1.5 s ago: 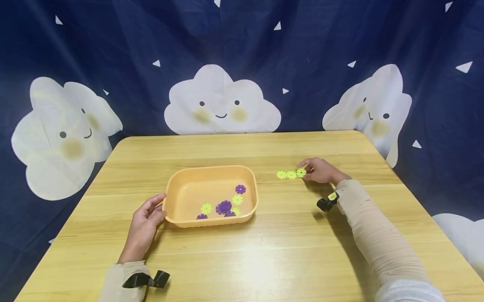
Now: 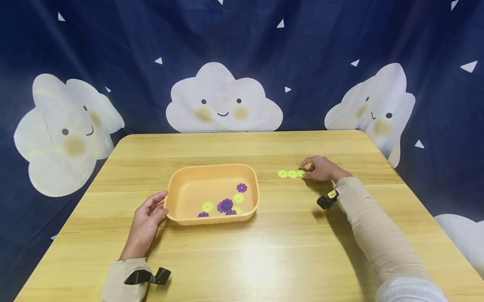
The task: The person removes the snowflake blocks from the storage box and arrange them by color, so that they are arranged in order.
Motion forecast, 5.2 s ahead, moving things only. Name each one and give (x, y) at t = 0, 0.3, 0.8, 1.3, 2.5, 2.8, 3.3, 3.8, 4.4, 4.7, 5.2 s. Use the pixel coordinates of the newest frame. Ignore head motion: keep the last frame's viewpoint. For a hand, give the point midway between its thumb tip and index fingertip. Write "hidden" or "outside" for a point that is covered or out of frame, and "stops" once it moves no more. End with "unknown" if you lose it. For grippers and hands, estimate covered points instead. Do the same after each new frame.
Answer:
right hand: (301, 172) (299, 169) (292, 167) (282, 160) (250, 162) (243, 164) (233, 168) (224, 174) (218, 178) (220, 180) (209, 188)

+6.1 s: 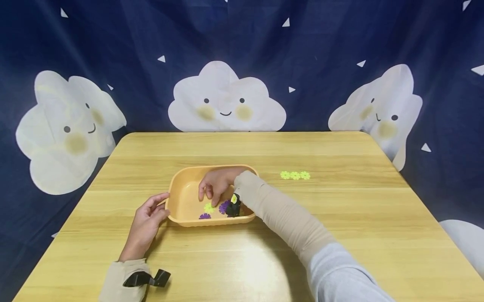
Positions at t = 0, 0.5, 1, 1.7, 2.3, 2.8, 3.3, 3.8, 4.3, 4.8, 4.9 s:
yellow snowflake block: (209, 208) (208, 207) (204, 198) (206, 196) (211, 184) (224, 175) (242, 169) (253, 165) (270, 163) (280, 162) (283, 162)
right hand: (205, 204) (204, 204) (203, 200) (207, 195) (207, 187) (220, 178) (238, 171) (251, 167) (267, 165) (279, 164) (282, 164)

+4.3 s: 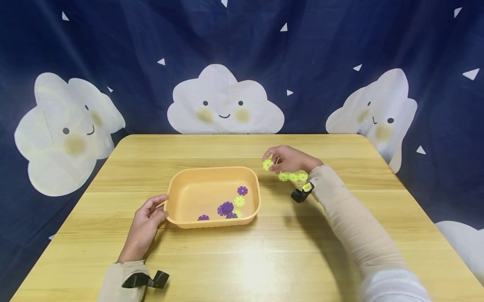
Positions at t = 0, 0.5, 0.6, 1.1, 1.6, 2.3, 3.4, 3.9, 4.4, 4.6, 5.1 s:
yellow snowflake block: (268, 164) (278, 163) (281, 164) (293, 167) (303, 170) (313, 174) (311, 177) stops
right hand: (265, 166) (277, 165) (280, 165) (293, 168) (303, 171) (312, 175) (310, 176) (298, 167) (282, 167) (273, 168) (255, 170)

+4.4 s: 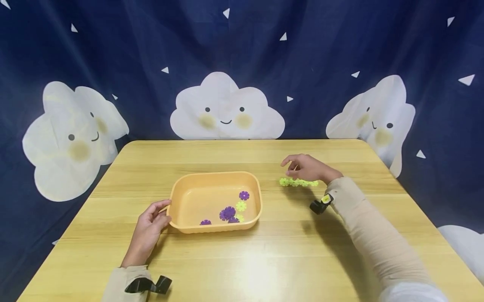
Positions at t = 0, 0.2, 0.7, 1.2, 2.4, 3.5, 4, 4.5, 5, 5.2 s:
yellow snowflake block: (240, 206) (240, 206) (240, 206) (240, 206) (231, 203) (220, 200) (220, 202) (221, 203) (220, 199) (222, 197)
right hand: (283, 171) (275, 172) (256, 174) (243, 180) (220, 197) (220, 198) (219, 204) (221, 205) (218, 202) (217, 202)

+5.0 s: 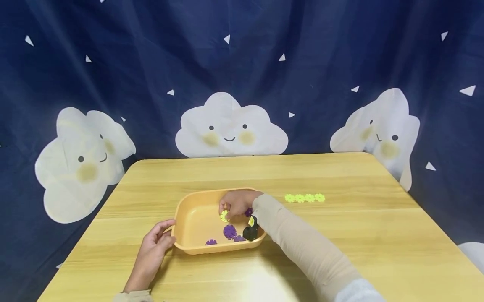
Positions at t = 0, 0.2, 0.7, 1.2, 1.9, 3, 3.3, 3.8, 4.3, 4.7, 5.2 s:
yellow snowflake block: (225, 216) (226, 213) (228, 211) (229, 207) (236, 199) (255, 189) (263, 187) (275, 185) (286, 183) (294, 186) (305, 187)
right hand: (222, 219) (221, 218) (223, 216) (227, 208) (233, 201) (253, 192) (262, 188) (274, 185) (285, 184) (294, 185) (304, 187)

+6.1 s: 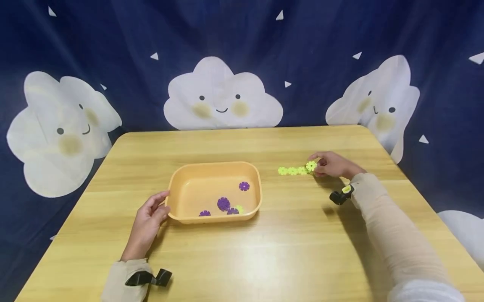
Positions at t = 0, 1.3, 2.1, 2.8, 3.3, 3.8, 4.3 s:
yellow snowflake block: (312, 166) (323, 169) (321, 171) (322, 171) (323, 172) hidden hidden
right hand: (311, 166) (322, 169) (322, 171) (308, 164) (289, 160) (273, 161) (254, 166)

